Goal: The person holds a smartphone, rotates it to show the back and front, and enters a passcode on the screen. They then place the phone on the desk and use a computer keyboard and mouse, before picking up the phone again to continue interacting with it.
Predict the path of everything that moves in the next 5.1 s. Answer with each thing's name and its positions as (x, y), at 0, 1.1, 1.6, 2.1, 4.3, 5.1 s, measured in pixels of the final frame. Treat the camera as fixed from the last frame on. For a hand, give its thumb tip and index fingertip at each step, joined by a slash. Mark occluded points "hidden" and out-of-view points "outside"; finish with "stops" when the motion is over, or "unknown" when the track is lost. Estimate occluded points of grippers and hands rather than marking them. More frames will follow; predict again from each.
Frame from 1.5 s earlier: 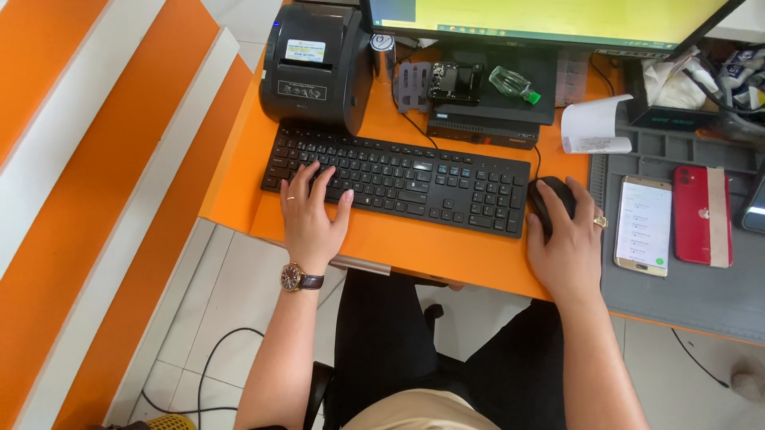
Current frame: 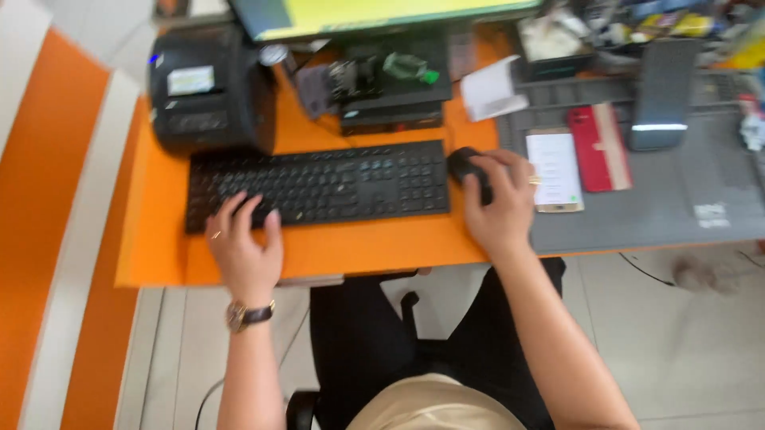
smartphone with iridescent back: hidden hidden hidden hidden outside (622, 190)
black computer mouse: (470, 174) (469, 175) (488, 181) stops
left hand: (273, 215)/(260, 200) (266, 211)/(243, 192) (259, 208)/(228, 184) (262, 208)/(229, 183) (251, 216)/(234, 197) (267, 218)/(249, 197)
right hand: (471, 176)/(473, 160) (463, 179)/(462, 162) (279, 238)/(281, 197) (270, 206)/(286, 189) outside (609, 207)/(637, 175)

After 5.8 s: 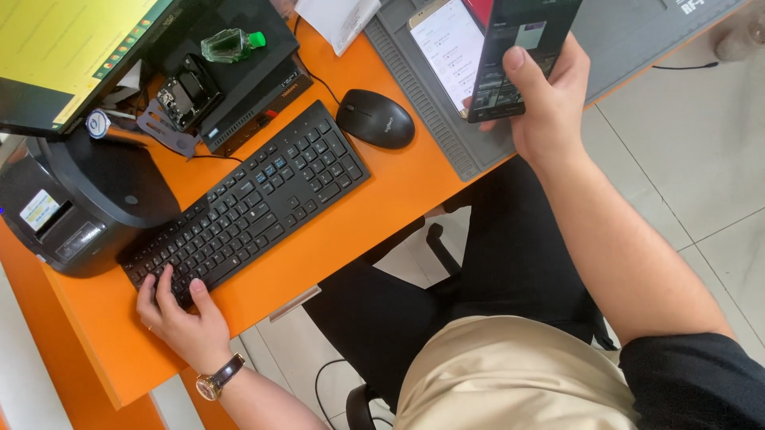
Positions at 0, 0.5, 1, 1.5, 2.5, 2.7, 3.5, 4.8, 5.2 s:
smartphone with iridescent back: (524, 50) (512, 49) (506, 46) (503, 40) outside outside hidden hidden hidden
left hand: (193, 281)/(168, 270) (192, 281)/(169, 270) (193, 281)/(169, 270) (192, 281)/(170, 270) (198, 283)/(177, 274) (198, 279)/(174, 271) (205, 277)/(166, 268) (207, 259)/(142, 259) (199, 269)/(157, 266)
right hand: (509, 56)/(506, 41) (500, 55)/(508, 15) (506, 52)/(503, 22) (501, 54)/(504, 15) outside outside (425, 31)/outside (218, 254)/(203, 220) (220, 286)/(219, 265)

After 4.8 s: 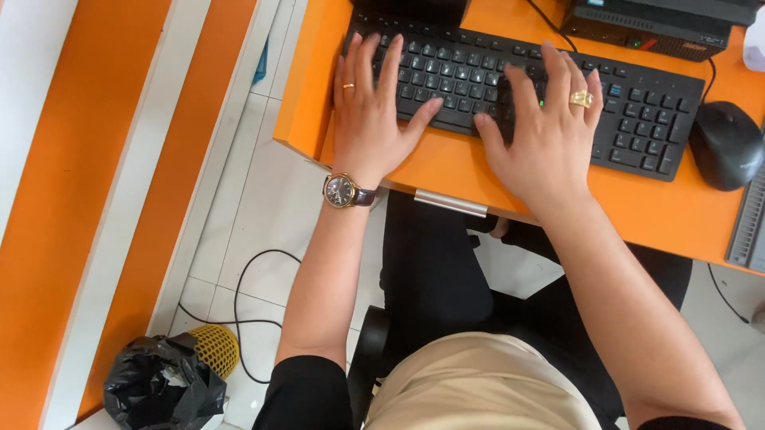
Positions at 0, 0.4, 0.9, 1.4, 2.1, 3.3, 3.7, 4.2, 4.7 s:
black computer mouse: (726, 145) (726, 145) (726, 145) (726, 145) (691, 140) stops
left hand: (439, 102)/(399, 40) (431, 104)/(410, 62) (419, 96)/(408, 64) (415, 102)/(405, 70) (414, 107)/(406, 81) (502, 269)/(495, 246) stops
right hand: (480, 113)/(510, 74) (459, 141)/(469, 123) (439, 114)/(468, 79) (489, 139)/(510, 102) (666, 143)/(709, 106) (682, 155)/(714, 116) (684, 151)/(714, 114) (685, 153)/(712, 116) (696, 151)/(728, 113)

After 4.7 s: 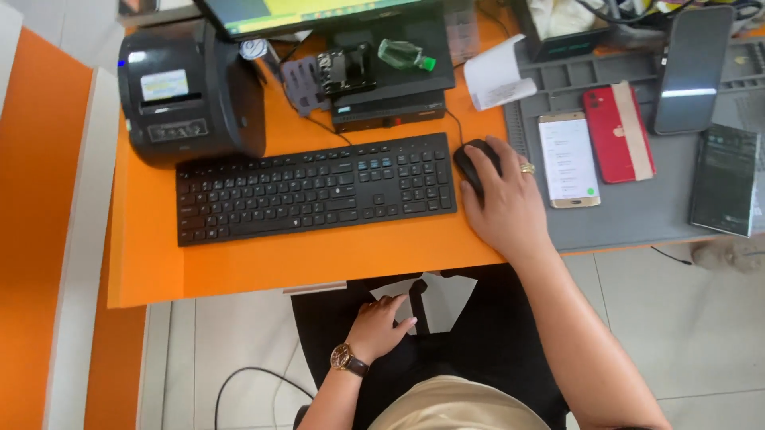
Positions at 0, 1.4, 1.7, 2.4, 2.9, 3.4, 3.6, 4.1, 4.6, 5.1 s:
smartphone with iridescent back: (724, 179) (724, 179) (724, 179) (724, 179) (724, 179) (731, 168) outside (740, 174) (728, 175) (701, 180)
left hand: (413, 318)/(408, 297) (411, 321)/(405, 299) (415, 325)/(409, 303) (417, 332)/(412, 306) (413, 334)/(408, 304) (417, 337)/(412, 309) stops
right hand: (467, 182)/(469, 150) (749, 204)/(739, 173) (686, 178)/(674, 154) (452, 175)/(467, 136) (527, 163)/(535, 139) (727, 184)/(760, 166) outside (755, 175)/outside (693, 200)/(720, 174) (471, 163)/(481, 139)

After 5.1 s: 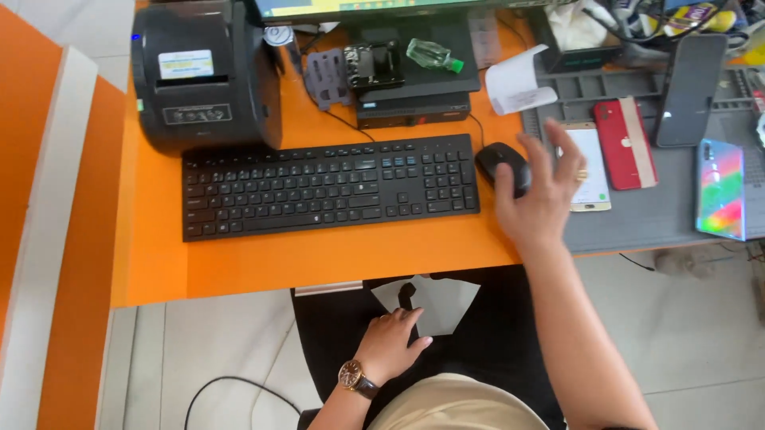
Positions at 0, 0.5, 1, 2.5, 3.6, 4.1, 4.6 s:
black computer mouse: (503, 170) (494, 174) (492, 170) (496, 171) (490, 173) (491, 174) (485, 167)
right hand: (506, 164)/(518, 141) (490, 170)/(499, 146) (483, 178)/(499, 150) (484, 178)/(494, 150) (480, 178)/(489, 150) (480, 177)/(489, 149) (475, 174)/(483, 146)

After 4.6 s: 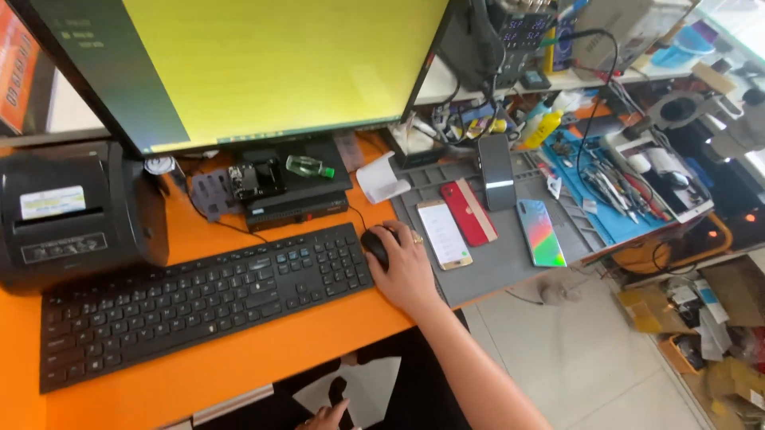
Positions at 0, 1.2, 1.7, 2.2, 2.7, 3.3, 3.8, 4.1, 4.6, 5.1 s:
right hand: (369, 256)/(371, 232) (395, 243)/(398, 219) (522, 223)/(511, 223) (509, 216)/(501, 220) (502, 214)/(498, 220) (496, 216)/(491, 219) (494, 217)/(489, 218) (505, 239)/(498, 243) (471, 344)/(484, 318) (545, 371)/(548, 369)

